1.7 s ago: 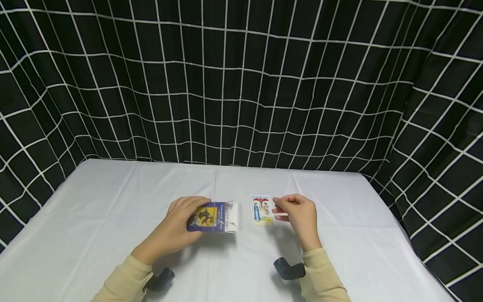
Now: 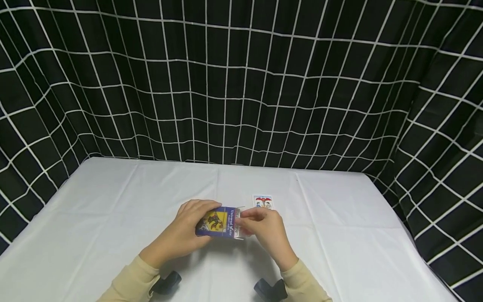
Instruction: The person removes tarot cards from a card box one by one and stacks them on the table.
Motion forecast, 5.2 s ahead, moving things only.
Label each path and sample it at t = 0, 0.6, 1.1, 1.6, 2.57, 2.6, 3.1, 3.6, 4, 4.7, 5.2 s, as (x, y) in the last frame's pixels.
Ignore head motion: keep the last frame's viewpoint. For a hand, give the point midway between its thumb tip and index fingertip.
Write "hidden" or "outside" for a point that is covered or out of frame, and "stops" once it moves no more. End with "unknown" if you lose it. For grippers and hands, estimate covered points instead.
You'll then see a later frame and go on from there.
purple tarot card box: (217, 222) (215, 220) (215, 219) (212, 217) stops
tarot card with pale gray and yellow picture: hidden (238, 220) (239, 220) (240, 218) (246, 217) (246, 217) (249, 218) (252, 218) (257, 213) (268, 203) (272, 195)
left hand: (230, 214) (228, 212) (227, 212) (225, 210) stops
right hand: (250, 213) (254, 209) (257, 207) (263, 204) (271, 204) (272, 204) (275, 204) (278, 204) (285, 202) (293, 202) (291, 201)

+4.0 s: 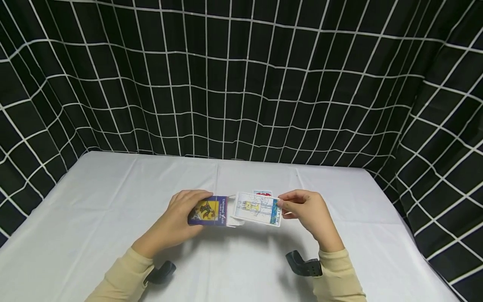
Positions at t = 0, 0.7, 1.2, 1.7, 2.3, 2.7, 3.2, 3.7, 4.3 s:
tarot card with pale gray and yellow picture: (257, 209) (271, 199) (274, 191) (272, 195) (268, 197) (269, 201) (268, 205) (266, 206) (264, 199)
right hand: (285, 198) (294, 198) (291, 198) (286, 204) (282, 206) (281, 210) (282, 213) (282, 215) (283, 209)

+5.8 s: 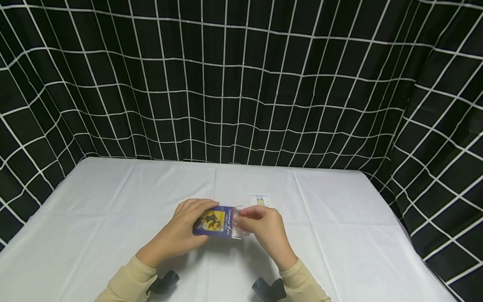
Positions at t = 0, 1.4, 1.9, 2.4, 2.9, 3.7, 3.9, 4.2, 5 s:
purple tarot card box: (215, 221) (213, 219) (211, 218) stops
tarot card with blue-hatted page holding a cup: hidden (240, 220) (244, 219) (249, 217) (253, 216) (262, 203) (264, 202) stops
right hand: (248, 211) (259, 205) (268, 204) (275, 202) (280, 202) (289, 196) (290, 197) (292, 197) (285, 206)

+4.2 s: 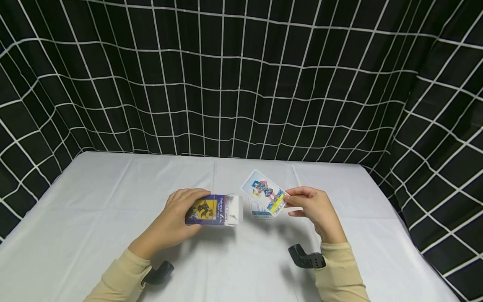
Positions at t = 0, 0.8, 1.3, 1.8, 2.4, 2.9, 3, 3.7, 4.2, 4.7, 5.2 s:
tarot card with blue-hatted page holding a cup: (265, 192) (263, 193) (263, 197) (262, 198) (261, 201) (261, 202) (261, 203) (262, 203) (260, 198) stops
right hand: (291, 192) (284, 200) (280, 204) (277, 206) (277, 210) (277, 213) (277, 213) (278, 212) (274, 199) (263, 198) (252, 204)

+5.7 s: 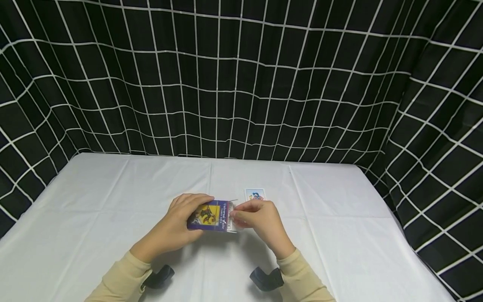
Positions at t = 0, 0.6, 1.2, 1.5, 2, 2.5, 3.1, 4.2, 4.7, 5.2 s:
tarot card with king in blue and yellow robes: hidden (233, 216) (235, 215) (238, 213) (250, 212) (254, 211) (255, 203) (257, 187) stops
right hand: (244, 206) (247, 206) (257, 200) (264, 198) (276, 197) (281, 196) (284, 193) (284, 190) (280, 195) (276, 199)

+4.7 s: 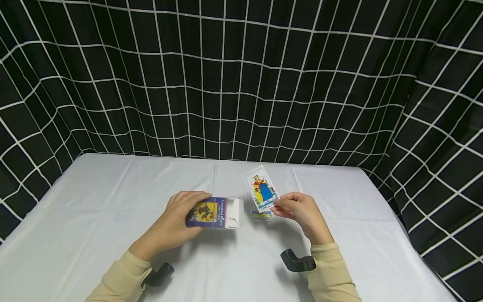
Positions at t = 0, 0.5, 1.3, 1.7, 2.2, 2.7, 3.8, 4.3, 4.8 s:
tarot card with king in blue and yellow robes: (261, 189) (263, 191) (262, 192) (262, 198) (261, 201) (261, 205) (260, 200) stops
right hand: (283, 197) (280, 201) (279, 201) (279, 205) (278, 207) (279, 213) (278, 194) (258, 200) (250, 208)

